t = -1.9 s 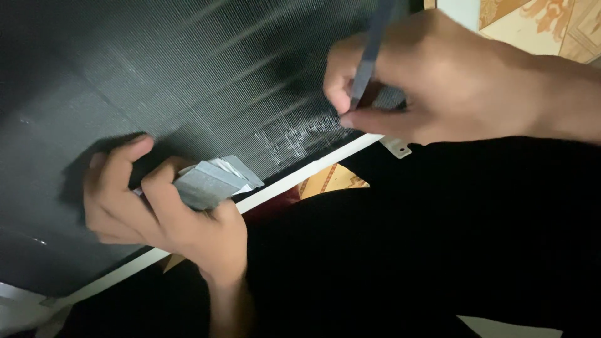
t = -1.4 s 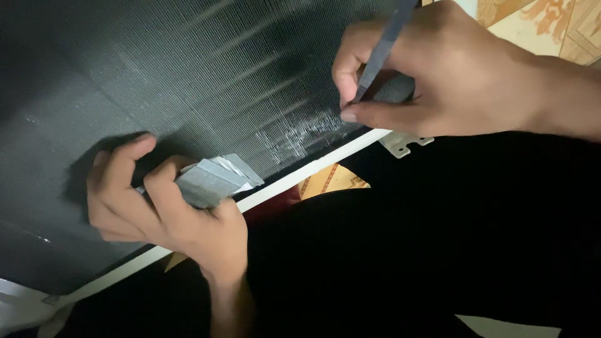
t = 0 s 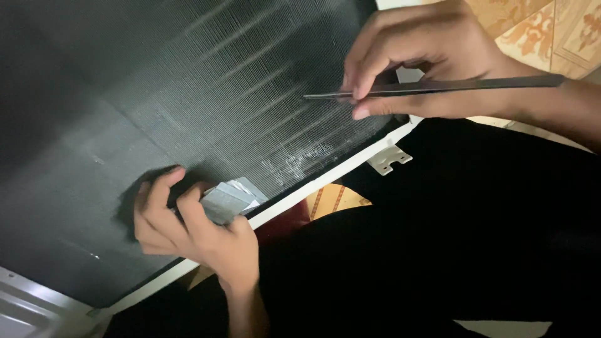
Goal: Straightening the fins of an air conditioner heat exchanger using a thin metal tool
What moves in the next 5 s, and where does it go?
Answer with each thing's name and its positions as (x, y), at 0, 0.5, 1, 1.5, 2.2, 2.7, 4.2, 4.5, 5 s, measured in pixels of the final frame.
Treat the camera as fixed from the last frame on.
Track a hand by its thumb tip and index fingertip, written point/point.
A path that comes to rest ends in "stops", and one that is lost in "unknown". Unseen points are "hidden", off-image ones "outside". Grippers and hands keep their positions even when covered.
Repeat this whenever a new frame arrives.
long metal tweezers: (437, 86) (427, 89) (532, 15) (483, 92) (455, 104) (453, 100) (424, 101) stops
right hand: (356, 116)/(364, 100) (354, 121)/(361, 105) (455, 7)/(452, 1) (422, 141)/(427, 135) (393, 145)/(399, 133) (391, 144)/(399, 130) (373, 160)/(377, 147) stops

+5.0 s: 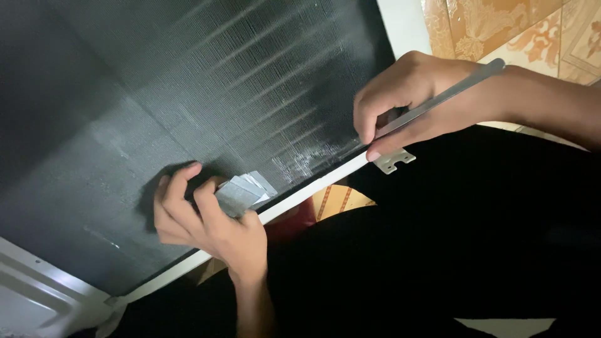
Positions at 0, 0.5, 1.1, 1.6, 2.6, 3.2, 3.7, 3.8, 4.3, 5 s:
long metal tweezers: (427, 106) (436, 96) (440, 115) (435, 122) (505, 313) (431, 238) (400, 228) (398, 229) (401, 227) (388, 233)
stack of thin metal plates with blue mark: (236, 195) (236, 199) (236, 197) (236, 199) (163, 285) (206, 215) (202, 213) (202, 213) (206, 208) (205, 205)
left hand: (235, 193)/(225, 184) (237, 199)/(226, 189) (232, 200)/(227, 187) (236, 198)/(227, 190) (194, 251)/(161, 240) (239, 201)/(169, 198) (228, 196)/(165, 198) (229, 196)/(167, 198) (230, 193)/(170, 192) (229, 190)/(169, 186)
right hand: (379, 161)/(379, 150) (378, 151)/(382, 134) (383, 155)/(389, 145) (385, 156)/(390, 149) outside/(523, 293) (380, 218)/(399, 210) (359, 210)/(374, 214) (360, 211)/(373, 215) (363, 206)/(376, 211) (364, 206)/(360, 226)

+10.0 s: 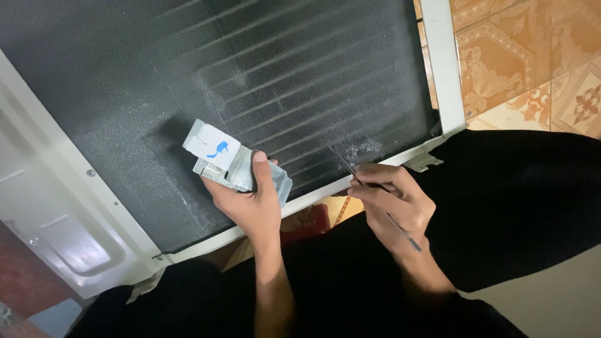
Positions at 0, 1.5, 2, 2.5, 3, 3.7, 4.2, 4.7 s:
long metal tweezers: (376, 199) (382, 204) (382, 209) (373, 199) (384, 196) (400, 179) (394, 179) (389, 176)
stack of thin metal plates with blue mark: (237, 165) (239, 166) (237, 163) (159, 189) (223, 186) (227, 183) stops
left hand: (255, 156)/(214, 145) (257, 157)/(220, 147) (255, 156)/(226, 148) (182, 193)/(164, 171) (220, 221)/(214, 191) (219, 215)/(215, 188) (230, 211)/(214, 184) (225, 220)/(215, 183)
right hand: (359, 176)/(346, 190) (362, 181)/(356, 191) (357, 185)/(354, 194) (346, 191)/(357, 199) (361, 197)/(381, 181) (368, 182)/(392, 170) (366, 181)/(389, 170) (363, 178)/(386, 168)

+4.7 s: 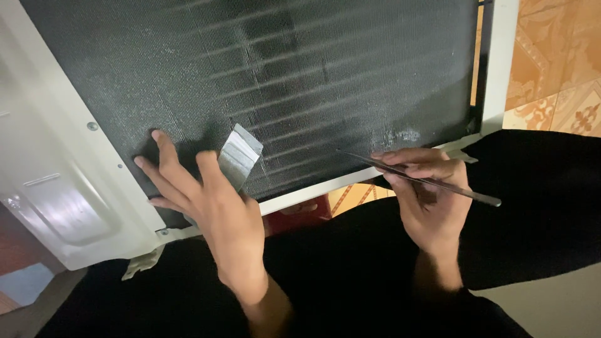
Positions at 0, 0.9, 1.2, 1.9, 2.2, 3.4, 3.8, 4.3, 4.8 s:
long metal tweezers: (419, 177) (413, 177) (440, 189) (419, 186) (413, 188) (417, 191) (413, 187) (423, 188) outside
stack of thin metal plates with blue mark: (235, 163) (236, 161) (236, 161) (236, 161) (236, 160) (236, 158) (238, 157) (240, 156) (225, 182)
left hand: (230, 207)/(223, 166) (224, 206)/(224, 164) (233, 198)/(223, 161) (227, 201)/(224, 165) (229, 197)/(222, 163) (228, 200)/(224, 163) (231, 198)/(226, 161) (226, 196)/(227, 162) (251, 188)/(249, 155)
right hand: (388, 176)/(419, 169) (383, 177)/(410, 171) (400, 175)/(440, 175) (391, 174)/(408, 177) (387, 180)/(400, 179) (386, 184)/(404, 183) (386, 180)/(401, 181) (395, 181)/(413, 182) (213, 195)/(127, 181)

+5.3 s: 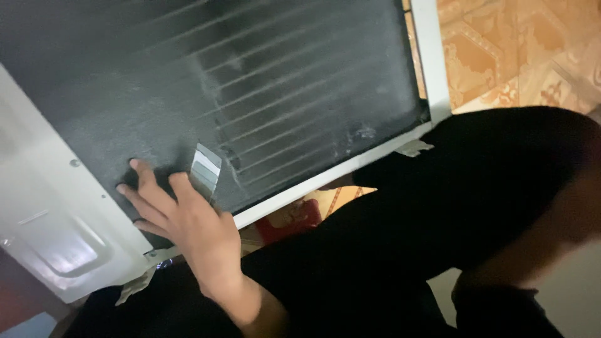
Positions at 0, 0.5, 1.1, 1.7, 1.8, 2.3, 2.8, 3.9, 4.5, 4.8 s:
long metal tweezers: (508, 151) (402, 207) (341, 194) (333, 208) (332, 208) (331, 204) (322, 211) (325, 207) stops
stack of thin metal plates with blue mark: (203, 178) (130, 248) (143, 214) (147, 214) (146, 214) (147, 211) (146, 210) (151, 209) stops
left hand: (222, 187)/(202, 158) (156, 201)/(138, 204) (141, 193)/(130, 182) (145, 192)/(134, 180) (145, 192)/(137, 180) (146, 191)/(138, 179) (146, 189)/(135, 177) (151, 186)/(137, 177) (153, 187)/(138, 177) (156, 187)/(141, 180)
right hand: (207, 208)/(165, 177) (366, 207)/(383, 197) (317, 197)/(333, 189) (309, 206)/(320, 200) (308, 207)/(319, 201) (307, 201)/(320, 198) (299, 204)/(312, 205) (301, 206)/(314, 205) (302, 201)/(315, 202) (302, 199)/(315, 201)

